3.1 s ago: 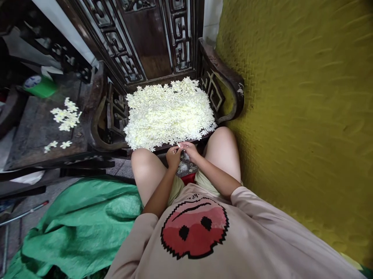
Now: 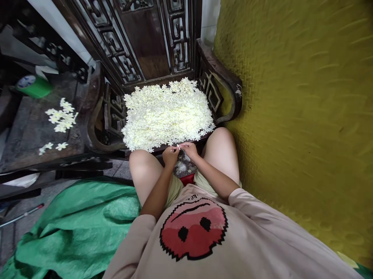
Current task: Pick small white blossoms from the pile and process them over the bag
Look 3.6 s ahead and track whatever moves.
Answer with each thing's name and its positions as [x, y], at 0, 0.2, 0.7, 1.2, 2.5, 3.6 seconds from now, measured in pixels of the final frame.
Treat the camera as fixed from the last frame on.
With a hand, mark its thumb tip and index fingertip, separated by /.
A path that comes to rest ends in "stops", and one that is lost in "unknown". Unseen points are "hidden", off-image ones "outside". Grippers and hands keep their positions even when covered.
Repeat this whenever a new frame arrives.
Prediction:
small white blossom: hidden hidden hidden hidden [155, 127] [178, 146]
left hand: [178, 148]/[178, 150] [180, 146]/[179, 149] [178, 147]/[178, 147] [177, 146]/[173, 150] [159, 115]/[157, 120] [178, 147]/[177, 147]

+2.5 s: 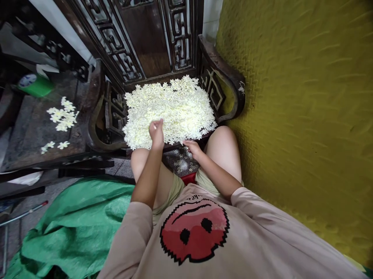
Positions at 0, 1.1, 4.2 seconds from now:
small white blossom: [156, 126] [179, 145] [169, 145]
left hand: [160, 113]/[157, 118] [179, 146]/[178, 146] [172, 142]/[174, 144]

